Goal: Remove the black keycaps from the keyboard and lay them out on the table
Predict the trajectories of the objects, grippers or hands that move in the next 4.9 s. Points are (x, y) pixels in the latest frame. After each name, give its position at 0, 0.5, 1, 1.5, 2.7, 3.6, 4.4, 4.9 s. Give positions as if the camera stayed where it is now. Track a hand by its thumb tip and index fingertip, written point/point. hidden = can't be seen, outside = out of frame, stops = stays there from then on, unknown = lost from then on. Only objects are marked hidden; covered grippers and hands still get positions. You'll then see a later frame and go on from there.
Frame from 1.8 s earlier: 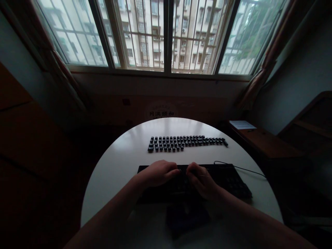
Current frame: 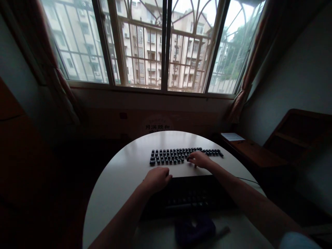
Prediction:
wire keycap puller: hidden hidden hidden (207, 165) (200, 181) (202, 184) (209, 184) hidden
left hand: (171, 176)/(166, 179) (170, 177)/(165, 180) (172, 175)/(166, 180) (171, 176)/(166, 178) (174, 181)/(171, 179) (182, 177)/(179, 178) (190, 185)/(189, 187) (193, 189)/(193, 190)
right hand: (190, 161)/(188, 161) (189, 160)/(189, 161) (188, 160)/(188, 161) (210, 153)/(199, 162) (194, 183)/(196, 188) (201, 178)/(201, 183) (206, 185)/(198, 183) (194, 190)/(189, 185)

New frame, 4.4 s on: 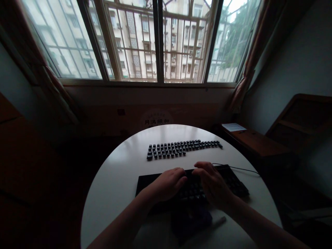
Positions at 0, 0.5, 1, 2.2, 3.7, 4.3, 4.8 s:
wire keycap puller: (203, 177) hidden hidden (211, 158) (205, 170) (201, 178) (197, 179)
left hand: (185, 179)/(185, 180) (188, 183)/(189, 183) (174, 167)/(169, 176) (175, 172)/(169, 179) stops
right hand: (201, 179)/(192, 177) (189, 183)/(184, 179) (192, 154)/(190, 153) (199, 141)/(192, 145) (203, 167)/(202, 176) (197, 178)/(201, 185) (193, 180)/(195, 183)

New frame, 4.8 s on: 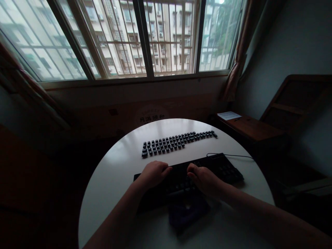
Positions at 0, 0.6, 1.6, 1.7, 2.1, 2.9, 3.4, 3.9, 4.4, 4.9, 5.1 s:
wire keycap puller: (192, 172) (191, 172) (194, 177) (194, 174) hidden hidden hidden hidden (200, 139) (204, 158) (201, 162)
black keycap: hidden hidden (181, 167) (181, 166) (185, 162) (192, 156) (189, 144) (187, 144) stops
left hand: (171, 168)/(165, 176) (171, 169)/(165, 176) (181, 171)/(179, 175) (179, 169)/(178, 174) (185, 178)/(184, 180) (171, 161)/(169, 167) (165, 165)/(161, 172) (164, 165)/(160, 171) (165, 166)/(161, 171) (180, 178)/(178, 175) (187, 183)/(186, 166)
right hand: (188, 173)/(190, 176) (188, 175)/(190, 177) (194, 183)/(195, 188) (195, 180)/(196, 185) (196, 176)/(189, 176) (195, 159)/(193, 156) (191, 146)/(189, 146) (189, 144)/(188, 145) (200, 130)/(192, 137) (198, 162)/(198, 165) (197, 162)/(197, 167)

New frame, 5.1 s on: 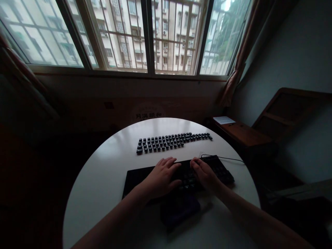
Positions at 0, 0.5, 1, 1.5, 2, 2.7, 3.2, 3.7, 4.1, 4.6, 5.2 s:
wire keycap puller: (196, 162) (194, 165) (190, 170) (196, 169) (192, 179) (196, 179) hidden hidden hidden hidden (201, 163)
black keycap: hidden hidden hidden hidden (180, 169) (179, 167) (179, 165) (186, 143) stops
left hand: (180, 182)/(181, 165) (182, 184)/(182, 165) (182, 185)/(181, 166) (182, 183)/(181, 165) (178, 173)/(180, 172) (181, 180)/(183, 179) (178, 174)/(180, 169) (173, 174)/(170, 161) (173, 174)/(171, 162) (174, 173)/(172, 162) (184, 182)/(181, 165)
right hand: (191, 162)/(192, 167) (191, 162)/(190, 167) (187, 169)/(186, 174) (194, 164)/(193, 170) (189, 178)/(187, 182) (187, 178)/(181, 173) (187, 168)/(182, 165) (187, 143)/(185, 143) (187, 143)/(185, 143) (197, 139)/(191, 142) (198, 162)/(196, 165)

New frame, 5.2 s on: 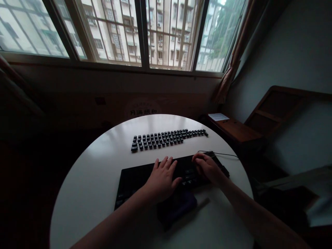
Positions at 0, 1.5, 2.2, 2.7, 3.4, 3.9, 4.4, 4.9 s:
wire keycap puller: (198, 160) (200, 167) (197, 183) (200, 184) hidden hidden hidden (230, 151)
wide black keycap: hidden hidden (182, 171) (181, 174) (189, 154) (187, 139) stops
left hand: (181, 179)/(178, 163) (181, 178)/(178, 162) (178, 171)/(175, 175) (179, 173)/(176, 178) (176, 166)/(171, 171) (174, 165)/(167, 174) (174, 164)/(167, 174) (176, 171)/(171, 168)
right hand: (195, 160)/(193, 162) (197, 165)/(197, 170) (192, 181)/(193, 186) (189, 179)/(182, 175) (193, 156)/(190, 152) (189, 140)/(187, 138) (188, 139)/(186, 136) (238, 139)/(222, 145)

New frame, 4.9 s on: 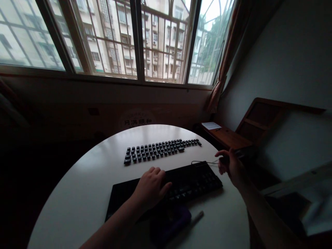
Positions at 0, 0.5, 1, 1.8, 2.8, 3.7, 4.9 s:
wire keycap puller: (222, 161) (215, 162) (211, 167) (208, 165) (210, 168) (213, 169) hidden
black keycap: hidden hidden hidden hidden hidden (200, 164) (189, 147)
left hand: (170, 184)/(166, 181) (168, 194)/(169, 175) (201, 182)/(197, 165) (205, 182)/(196, 163) (205, 182)/(196, 163) (195, 168)/(197, 168) (194, 172)/(195, 168)
right hand: (228, 149)/(214, 155) (212, 157)/(208, 160) (209, 166)/(206, 170) (207, 164)/(203, 168) (210, 165)/(207, 169) (213, 169)/(206, 168) (190, 149)/(189, 148)

